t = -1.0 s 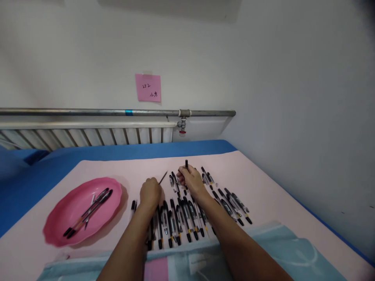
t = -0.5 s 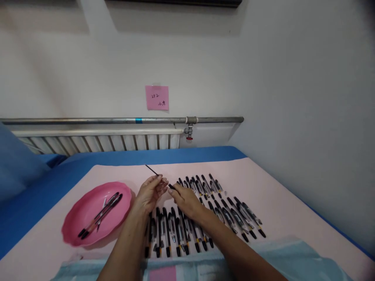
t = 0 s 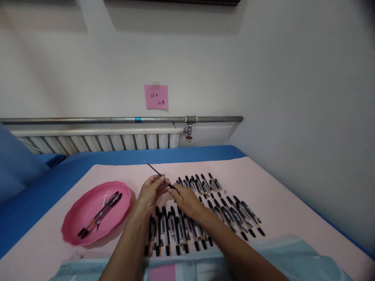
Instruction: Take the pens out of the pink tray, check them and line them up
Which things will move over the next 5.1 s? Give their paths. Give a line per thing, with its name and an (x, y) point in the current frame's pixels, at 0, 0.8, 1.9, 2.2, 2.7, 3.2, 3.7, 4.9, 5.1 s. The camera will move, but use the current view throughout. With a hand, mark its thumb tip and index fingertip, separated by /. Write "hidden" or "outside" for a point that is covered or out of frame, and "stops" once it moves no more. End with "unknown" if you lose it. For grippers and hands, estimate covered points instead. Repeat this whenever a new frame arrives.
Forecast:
clear pen with black grip: (174, 189) (175, 187) (189, 176) (181, 185) (177, 188) (174, 192) stops
left hand: (165, 176)/(163, 176) (172, 180)/(170, 182) (180, 195)/(182, 196) (169, 182)/(166, 183) (166, 183)/(163, 182) (165, 186)/(164, 183) (167, 183)/(165, 182) (171, 182)/(168, 187) (171, 181)/(170, 183)
right hand: (170, 189)/(171, 195) (171, 188)/(170, 191) (183, 175)/(182, 181) (176, 185)/(178, 191) (174, 190)/(175, 192) (173, 194)/(176, 195) (169, 193)/(172, 198) stops

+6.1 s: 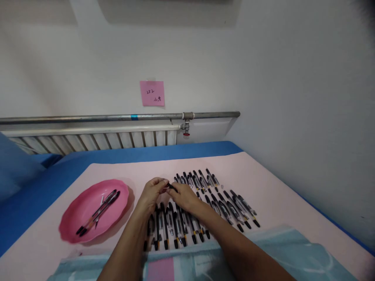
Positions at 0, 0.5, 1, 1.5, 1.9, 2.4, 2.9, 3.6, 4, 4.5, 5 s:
clear pen with black grip: (173, 188) (186, 174) (185, 173) (183, 176) (184, 176) (182, 176) (179, 181) (176, 184) (172, 177) (113, 186) (116, 194)
clear and black pen cap: hidden (180, 181) (169, 179) (165, 180) (162, 181) (158, 182) (165, 177) (167, 177) (168, 172) (115, 182) (119, 194)
left hand: (169, 180)/(168, 182) (175, 190)/(182, 182) (174, 184)/(175, 181) (160, 184)/(160, 181) (161, 182)/(162, 177) (156, 182)/(157, 181) (164, 181)/(166, 179) (171, 178)/(170, 179) (176, 180)/(176, 176) (114, 192)/(114, 195) (120, 193)/(115, 199)
right hand: (168, 189)/(169, 195) (182, 174)/(182, 180) (181, 175)/(181, 181) (179, 177)/(181, 183) (180, 177)/(182, 183) (179, 178)/(181, 184) (176, 182)/(177, 185) (172, 189)/(170, 186) (172, 192)/(167, 175) (171, 188)/(167, 182) (190, 170)/(187, 168)

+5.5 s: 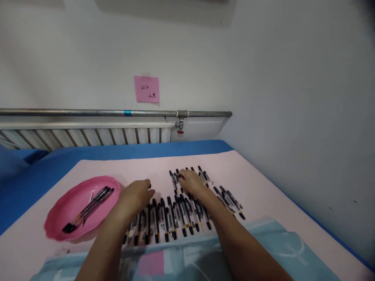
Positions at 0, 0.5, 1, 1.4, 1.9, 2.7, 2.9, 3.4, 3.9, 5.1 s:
clear pen with black grip: (173, 181) (172, 178) (166, 178) (155, 174) (152, 176) (139, 171) (130, 169) (128, 170) (131, 169) (152, 174)
thin black ink refill: hidden hidden hidden hidden (173, 178) (163, 175) (154, 183) (151, 185) (156, 181) (161, 175)
left hand: (152, 189)/(150, 188) (160, 193)/(157, 192) (159, 186)/(156, 188) (159, 170)/(157, 175) (156, 172)/(155, 177) (142, 168)/(142, 169) (131, 168)/(132, 168) (129, 167)/(130, 166) (132, 166)/(135, 163) (154, 169)/(156, 169)
right hand: (182, 178)/(178, 178) (174, 185)/(173, 184) (171, 185)/(168, 181) (163, 180)/(163, 179) (179, 185)/(176, 183) (169, 180)/(166, 177) (161, 188)/(156, 185) (160, 190)/(155, 187) (163, 186)/(159, 183) (165, 181)/(163, 175)

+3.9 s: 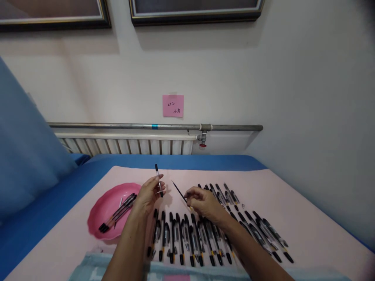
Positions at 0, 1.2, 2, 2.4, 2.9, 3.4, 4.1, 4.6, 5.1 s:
clear pen with black grip: (159, 180) (179, 188) (182, 194) (185, 197) (185, 198) (187, 197) (181, 193) stops
thin black ink refill: (182, 196) (188, 190) (216, 171) (217, 171) (214, 173) (203, 179) hidden hidden hidden
small metal pen tip: (193, 203) (193, 203) (193, 203) (193, 203) (193, 203) (193, 203) (193, 203) (192, 202) (197, 184)
left hand: (159, 177)/(161, 175) (181, 183)/(183, 183) (185, 187)/(190, 192) (189, 191)/(193, 196) (189, 192)/(193, 199) (191, 193)/(194, 198) (184, 189)/(186, 190) (184, 191)/(185, 193) (183, 192)/(185, 194)
right hand: (190, 202)/(185, 198) (192, 197)/(189, 190) (213, 175)/(213, 176) (213, 174)/(211, 177) (211, 176)/(210, 179) (199, 183)/(198, 186) (198, 196)/(194, 196) (195, 204)/(192, 206) (198, 187)/(195, 186)

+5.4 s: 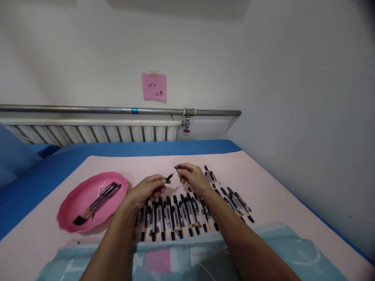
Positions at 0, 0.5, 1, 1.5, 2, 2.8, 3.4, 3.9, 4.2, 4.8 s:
clear pen with black grip: (165, 182) (166, 184) (165, 187) (166, 186) (166, 186) (168, 181) (168, 184) (172, 186) (166, 180) (163, 180)
small metal pen tip: (176, 169) (174, 177) (174, 181) (174, 180) (173, 181) (176, 174) hidden hidden hidden hidden
left hand: (167, 179)/(169, 182) (168, 183)/(168, 187) (166, 185)/(168, 189) (166, 184)/(168, 188) (167, 184)/(169, 189) (169, 181)/(169, 185) (170, 182)/(171, 187) (173, 184)/(172, 190) (168, 179)/(168, 183) (166, 178)/(165, 182)
right hand: (178, 170)/(175, 168) (177, 178)/(173, 176) (175, 183)/(173, 179) (174, 175)/(173, 177) (172, 178)/(176, 184) (179, 167)/(178, 176) (174, 180)/(175, 181) (174, 176)/(181, 186) (184, 167)/(182, 173) (179, 181)/(178, 182)

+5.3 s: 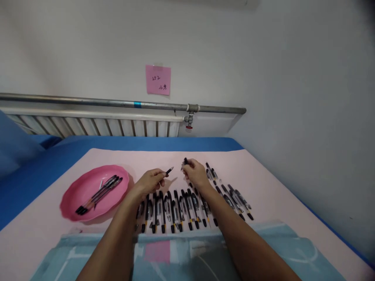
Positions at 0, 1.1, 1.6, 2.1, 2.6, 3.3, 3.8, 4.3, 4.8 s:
clear pen with black grip: (166, 173) (129, 166) (112, 180) (105, 186) (97, 194) stops
clear and black pen cap: (185, 163) (138, 161) (115, 177) hidden hidden hidden hidden hidden hidden
clear pen with black grip: hidden hidden (186, 174) (186, 174) (180, 174) (158, 168) (160, 169) (163, 169) (170, 170)
thin black ink refill: hidden hidden hidden hidden (184, 168) (185, 168) (185, 168) (183, 170) (189, 159)
left hand: (168, 173)/(167, 177) (134, 167)/(136, 168) (115, 182)/(109, 187) unknown
right hand: (184, 167)/(183, 166) (175, 170)/(174, 168) (190, 163)/(188, 161) (191, 170)/(189, 171) (186, 178)/(185, 179) (180, 169)/(177, 171) (187, 174)/(186, 173) (188, 176)/(185, 174) (188, 162)/(187, 161)

